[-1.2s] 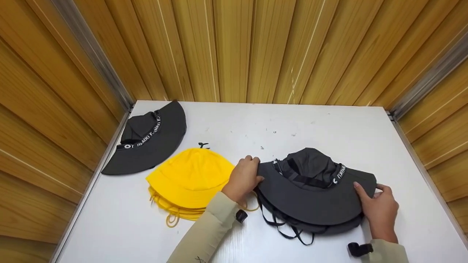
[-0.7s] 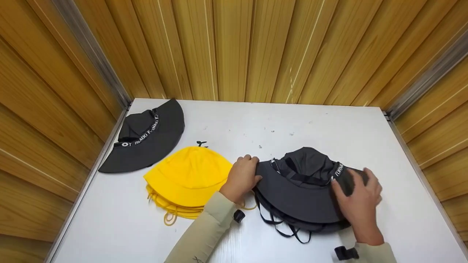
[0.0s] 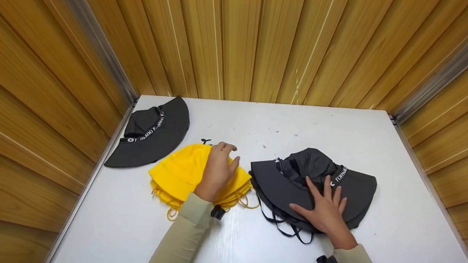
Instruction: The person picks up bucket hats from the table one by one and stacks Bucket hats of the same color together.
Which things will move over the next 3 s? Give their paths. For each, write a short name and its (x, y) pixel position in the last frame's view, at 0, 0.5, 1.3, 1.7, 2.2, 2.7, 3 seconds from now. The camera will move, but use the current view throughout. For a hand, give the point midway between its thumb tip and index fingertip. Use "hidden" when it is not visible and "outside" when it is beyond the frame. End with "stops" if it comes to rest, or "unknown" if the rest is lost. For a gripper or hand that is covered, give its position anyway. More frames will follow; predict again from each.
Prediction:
dark gray bucket hat with lettered band: (151, 132) (152, 132) (151, 132) (150, 130) (151, 129) (151, 119) (171, 112)
left hand: (240, 156) (145, 143) (111, 162) (121, 146) (127, 142) (134, 125) (145, 123)

